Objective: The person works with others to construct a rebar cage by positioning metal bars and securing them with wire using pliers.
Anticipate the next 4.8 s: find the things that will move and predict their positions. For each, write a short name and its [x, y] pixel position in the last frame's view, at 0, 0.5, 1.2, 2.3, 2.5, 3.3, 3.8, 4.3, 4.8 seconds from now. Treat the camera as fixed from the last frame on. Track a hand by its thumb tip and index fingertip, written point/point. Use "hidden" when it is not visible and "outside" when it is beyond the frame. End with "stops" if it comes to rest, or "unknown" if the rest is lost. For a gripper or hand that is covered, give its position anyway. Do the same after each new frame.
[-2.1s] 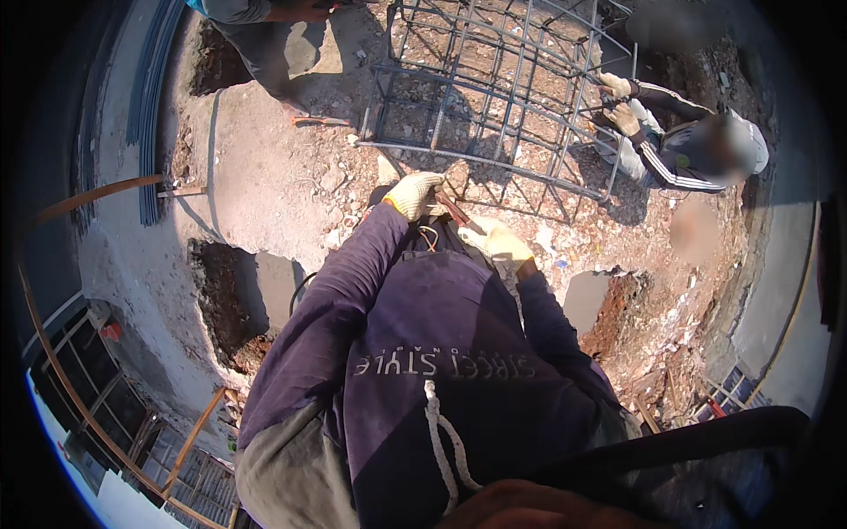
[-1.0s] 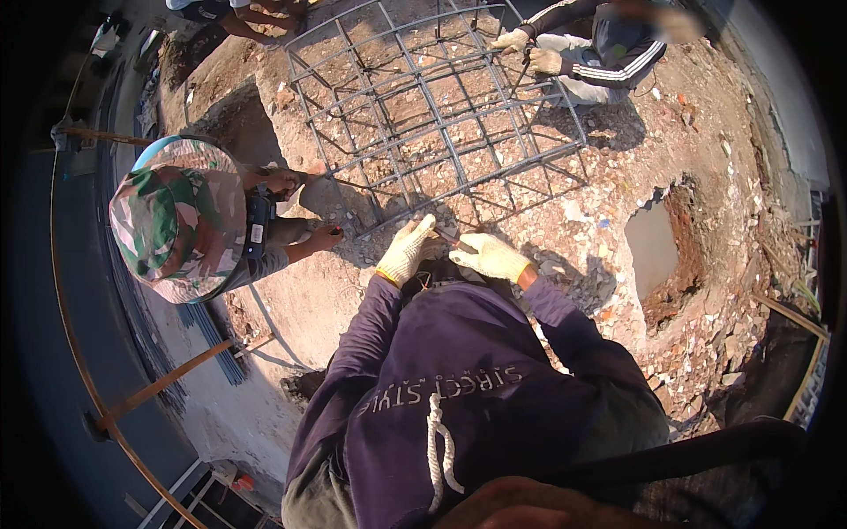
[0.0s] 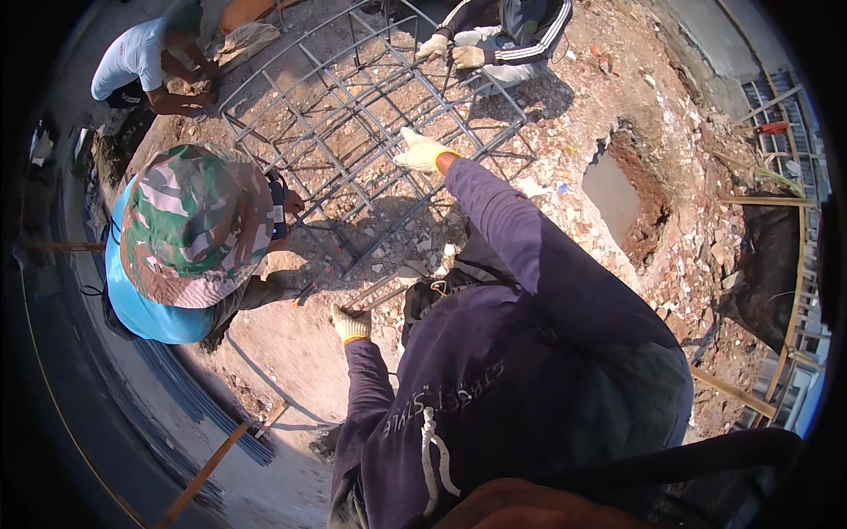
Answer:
rusty metal pliers: [371, 298] [391, 336] [457, 166] [481, 138] [495, 145] [507, 138] [480, 125] [453, 137] [484, 213]
left hand: [329, 304]/[345, 306] [360, 332]/[375, 327] [461, 171]/[456, 176] [526, 76]/[513, 65] [615, 58]/[607, 48] [445, 202]/[442, 218] [454, 174]/[448, 190] [429, 134]/[440, 135] [446, 220]/[455, 218]
right hand: [395, 160]/[406, 129] [412, 160]/[412, 141] [476, 177]/[441, 159] [501, 146]/[501, 143] [511, 156]/[516, 151] [513, 144]/[513, 141] [500, 129]/[497, 127] [482, 130]/[473, 128] [450, 78]/[433, 72]

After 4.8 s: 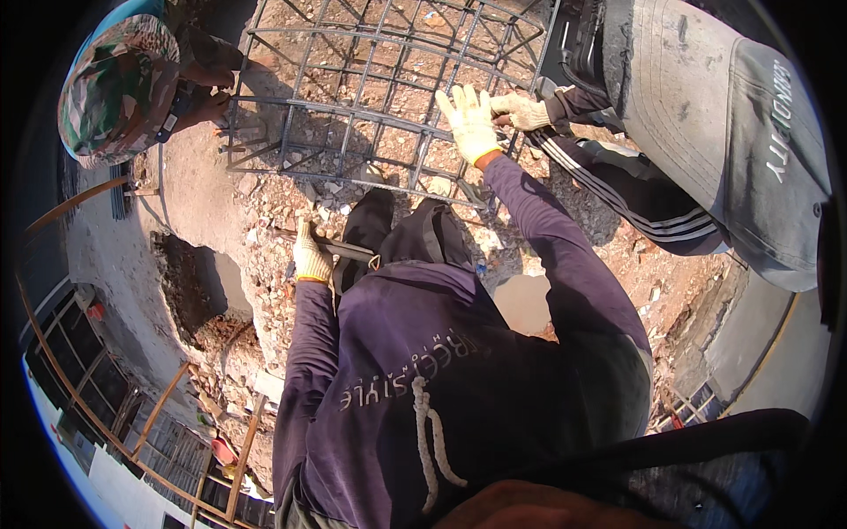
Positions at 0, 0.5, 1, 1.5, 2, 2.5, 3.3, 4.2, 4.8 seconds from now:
rusty metal pliers: [333, 246] [358, 256] [339, 249] [321, 246] [374, 155] [380, 160] [360, 146] [366, 150] [386, 214]
thin tie wire: hidden hidden hidden hidden hidden hidden hidden [420, 198] [563, 294]
left hand: [300, 221]/[311, 225] [321, 237]/[329, 238] [316, 220]/[324, 224] [306, 219]/[314, 223] [385, 140]/[383, 148] [391, 143]/[391, 146] [374, 139]/[374, 145] [396, 100]/[413, 99] [418, 199]/[428, 189]
right hand: [453, 120]/[446, 99] [447, 93]/[441, 86] [418, 21]/[404, 33] [414, 75]/[413, 86] [406, 80]/[399, 89] [406, 85]/[404, 91] [408, 84]/[415, 94] [429, 200]/[421, 187] [657, 431]/[688, 412]

